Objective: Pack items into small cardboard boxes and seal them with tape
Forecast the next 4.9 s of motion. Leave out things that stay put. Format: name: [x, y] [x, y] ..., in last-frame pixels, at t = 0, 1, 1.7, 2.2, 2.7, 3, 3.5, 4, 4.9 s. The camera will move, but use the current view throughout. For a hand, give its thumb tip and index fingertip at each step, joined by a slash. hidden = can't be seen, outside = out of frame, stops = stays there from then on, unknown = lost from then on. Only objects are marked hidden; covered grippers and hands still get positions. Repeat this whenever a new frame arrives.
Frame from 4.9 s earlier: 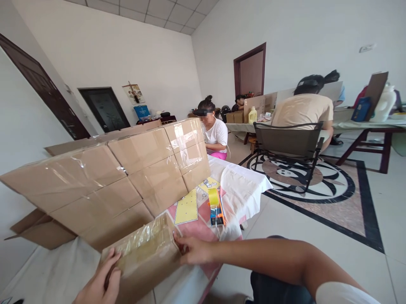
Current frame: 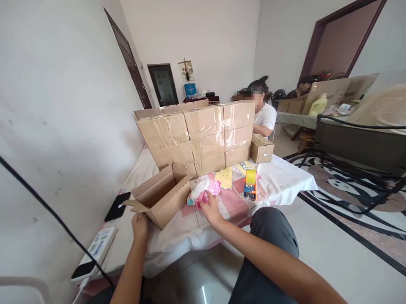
small cardboard box with flaps: [160, 198] [164, 198] [180, 198] [181, 198] [182, 199] [181, 200] [175, 201] [179, 201] [180, 203]
pink and white soft packet: [203, 191] [193, 209] [167, 191] [162, 200] [170, 202] [168, 204] [176, 198] hidden hidden
left hand: [142, 208]/[146, 215] [152, 202]/[154, 203] [157, 196]/[165, 197] [160, 197]/[168, 198] [160, 198]/[167, 200] [160, 198]/[166, 200] [158, 219]/[164, 201] [160, 209]/[153, 196] [195, 206]/[185, 192]
right hand: [204, 203]/[204, 189] [201, 220]/[194, 198] [182, 199]/[173, 175] [172, 205]/[169, 190] [182, 202]/[178, 198] [179, 202]/[175, 197] [201, 180]/[195, 183] [200, 193]/[199, 179] [199, 190]/[197, 175]

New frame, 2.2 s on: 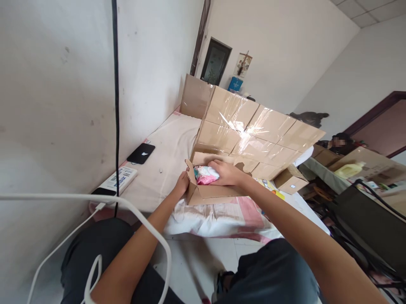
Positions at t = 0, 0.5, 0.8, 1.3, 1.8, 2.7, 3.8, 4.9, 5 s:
small cardboard box with flaps: [214, 182] [215, 183] [215, 184] [226, 185] [225, 187] [226, 189] [227, 191] stops
pink and white soft packet: [206, 175] [206, 181] [208, 182] [223, 182] hidden hidden hidden hidden hidden
orange tape dispenser with yellow roll: [278, 194] [278, 194] [278, 194] [278, 194] [278, 194] [278, 194] [273, 208] [288, 215] [290, 219]
left hand: [192, 169]/[195, 174] [192, 170]/[194, 176] [193, 170]/[194, 175] [202, 192]/[209, 178] [198, 182]/[195, 165] [231, 198]/[224, 179] [229, 194]/[221, 181] [272, 242]/[255, 243] [273, 245]/[254, 245]
right hand: [208, 184]/[208, 168] [213, 186]/[210, 180] [214, 185]/[209, 178] [250, 178]/[237, 177] [246, 190]/[244, 176] [241, 185]/[244, 171] [274, 202]/[277, 208] [304, 212]/[287, 215] [306, 214]/[288, 215]

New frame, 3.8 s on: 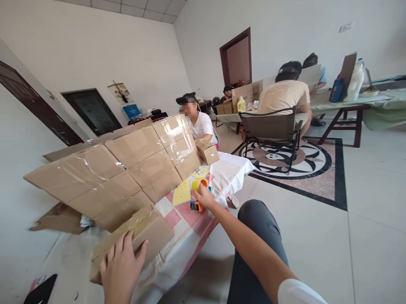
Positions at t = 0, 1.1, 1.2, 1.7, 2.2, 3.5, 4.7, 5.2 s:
orange tape dispenser with yellow roll: [200, 193] [190, 201] [191, 203] [197, 214] [214, 179] [196, 190] stops
strip of clear tape: hidden [188, 233] [189, 235] [197, 238] [206, 269] [149, 198] hidden hidden
left hand: [142, 240]/[131, 234] [186, 242]/[180, 257] [189, 243]/[180, 259] [198, 241]/[193, 255] [209, 256]/[205, 266] [138, 233]/[123, 220] [137, 247]/[141, 228] [141, 243]/[141, 227]
right hand: [194, 191]/[199, 192] [195, 189]/[195, 199] [194, 191]/[194, 199] [196, 191]/[195, 198] [214, 169]/[216, 175] [154, 197]/[158, 201] [164, 188]/[167, 186] [195, 173]/[196, 171]

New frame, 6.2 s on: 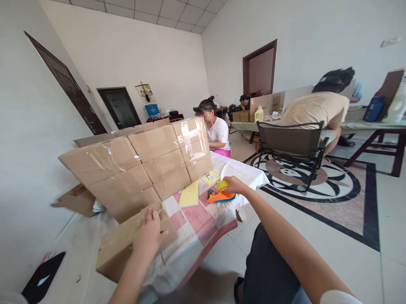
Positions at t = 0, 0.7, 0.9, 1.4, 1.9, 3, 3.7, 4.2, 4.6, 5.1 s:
small cardboard box with flaps: [134, 241] [136, 240] [134, 241] [136, 240] [135, 238] [141, 239] stops
orange tape dispenser with yellow roll: [221, 192] [228, 171] [232, 174] stops
left hand: [161, 228]/[157, 220] [161, 229]/[157, 221] [162, 229]/[156, 221] [162, 229]/[156, 220] [163, 229]/[156, 220] [173, 221]/[162, 213] stops
right hand: [225, 190]/[223, 183] [226, 170]/[232, 160] [215, 175]/[209, 169] [218, 185]/[213, 185] [212, 184]/[210, 185] [190, 212]/[188, 212] [187, 210]/[187, 208] stops

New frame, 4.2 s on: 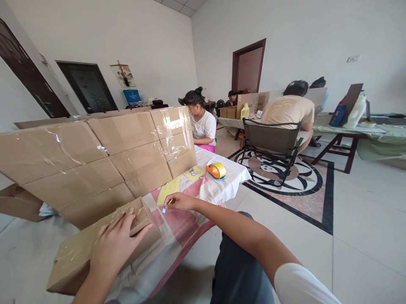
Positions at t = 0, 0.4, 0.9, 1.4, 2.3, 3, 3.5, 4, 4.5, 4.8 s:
small cardboard box with flaps: [103, 247] [104, 247] [104, 247] [103, 246] [115, 240] [114, 238] [111, 242] [108, 244] [118, 237] [117, 239]
small white and blue sticker: [164, 210] [164, 210] [164, 210] [162, 211] [152, 213] hidden hidden hidden hidden hidden
left hand: [148, 224]/[134, 214] [147, 224]/[135, 215] [147, 223]/[134, 215] [148, 223]/[135, 213] [146, 224]/[136, 214] [148, 222]/[137, 214] [149, 222]/[140, 211] [147, 222]/[140, 212] [148, 204]/[154, 210] [151, 206]/[153, 216]
right hand: [166, 209]/[166, 208] [167, 208]/[166, 207] [167, 209]/[166, 208] [166, 209]/[165, 208] [151, 215]/[151, 213] [159, 227]/[146, 216] [159, 227]/[146, 223] unknown

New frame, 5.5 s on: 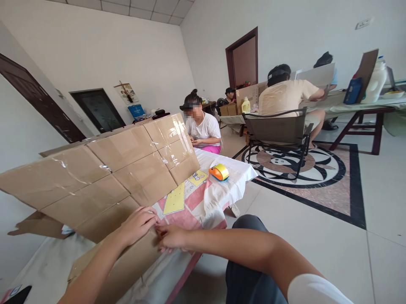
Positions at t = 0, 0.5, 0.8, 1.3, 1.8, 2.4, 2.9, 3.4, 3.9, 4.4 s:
small cardboard box with flaps: [121, 260] [120, 262] [121, 262] [120, 262] [120, 262] [120, 266] [119, 269] stops
right hand: [157, 251]/[152, 230] [155, 249]/[153, 225] [155, 248]/[153, 226] [158, 248]/[152, 228] [159, 251]/[151, 236] [159, 257]/[153, 233] [149, 260]/[153, 228] [157, 255]/[154, 232] [155, 254]/[155, 228] [151, 254]/[152, 227]

